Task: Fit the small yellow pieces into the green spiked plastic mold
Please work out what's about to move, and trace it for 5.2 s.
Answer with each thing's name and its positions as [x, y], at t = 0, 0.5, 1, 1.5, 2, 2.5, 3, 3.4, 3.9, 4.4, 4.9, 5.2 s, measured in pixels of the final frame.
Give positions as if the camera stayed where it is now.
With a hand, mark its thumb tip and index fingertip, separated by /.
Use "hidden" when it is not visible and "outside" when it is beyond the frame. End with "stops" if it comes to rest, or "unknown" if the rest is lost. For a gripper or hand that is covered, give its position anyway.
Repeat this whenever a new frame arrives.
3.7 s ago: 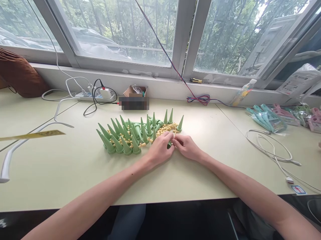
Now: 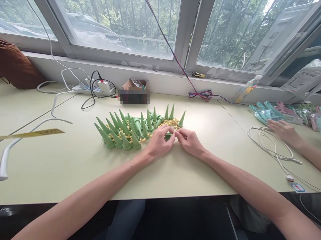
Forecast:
left hand: [175, 134]/[176, 136] [180, 134]/[178, 127] [177, 136]/[178, 131] stops

